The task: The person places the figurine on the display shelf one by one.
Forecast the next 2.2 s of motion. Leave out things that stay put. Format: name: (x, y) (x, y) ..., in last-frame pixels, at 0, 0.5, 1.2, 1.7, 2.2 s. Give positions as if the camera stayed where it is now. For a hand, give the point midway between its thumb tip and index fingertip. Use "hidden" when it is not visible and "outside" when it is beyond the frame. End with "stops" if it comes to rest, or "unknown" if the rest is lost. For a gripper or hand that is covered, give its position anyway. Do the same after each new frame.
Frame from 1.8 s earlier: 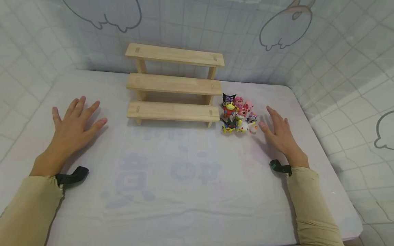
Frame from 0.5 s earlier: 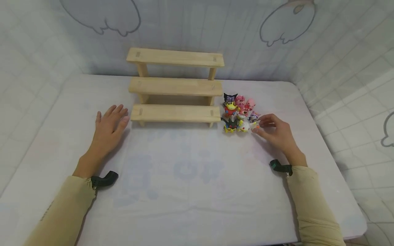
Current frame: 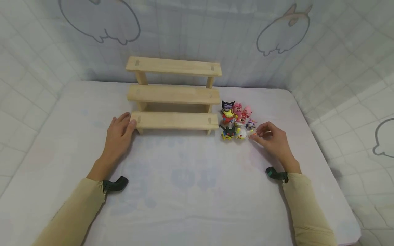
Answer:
small white rabbit figurine: (252, 133) (252, 134) (253, 135) (260, 128) (255, 113)
right hand: (251, 134) (248, 136) (249, 136) (256, 129) (250, 114)

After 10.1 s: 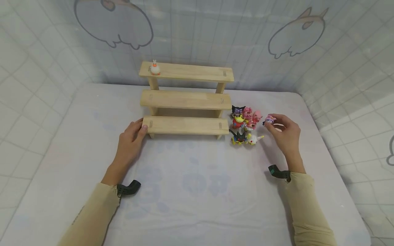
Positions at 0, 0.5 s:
purple cat figurine with pink bow: (269, 121) (265, 106)
right hand: (264, 119) (260, 104)

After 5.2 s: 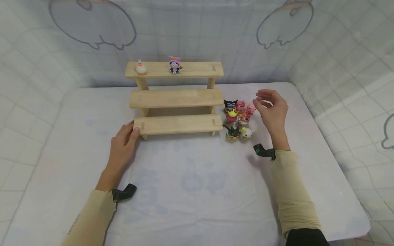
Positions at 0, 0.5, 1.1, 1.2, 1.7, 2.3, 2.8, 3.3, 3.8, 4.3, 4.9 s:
pink pig figurine: (251, 109) (251, 109) (251, 108) (251, 108) (253, 107) (257, 101) (250, 93) (232, 87) (218, 75) (209, 71) (207, 67)
right hand: (252, 95) (252, 103) (247, 108) (247, 109) (248, 106) (253, 100) (246, 93) (227, 88) (212, 75) (203, 69) (201, 67)

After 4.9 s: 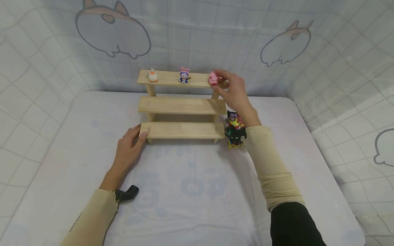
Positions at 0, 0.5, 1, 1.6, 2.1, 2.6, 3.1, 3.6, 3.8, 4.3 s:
right hand: (209, 78) (220, 89) (237, 107) (252, 125) (247, 138) (242, 144) (244, 143) (248, 142) (249, 141) (246, 138)

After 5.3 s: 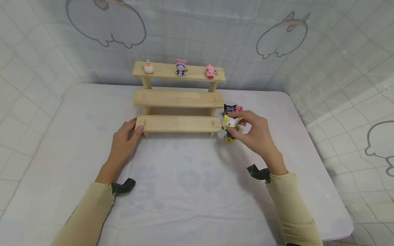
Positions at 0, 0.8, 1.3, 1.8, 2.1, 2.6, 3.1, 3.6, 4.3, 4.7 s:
white-hooded yellow Pikachu figurine: (230, 122) (201, 116) (180, 110) (165, 98) (160, 97) (157, 95) (152, 93) stops
right hand: (224, 123) (192, 116) (172, 111) (156, 98) (152, 97) (150, 95) (146, 93) (143, 89) (153, 93) (169, 97)

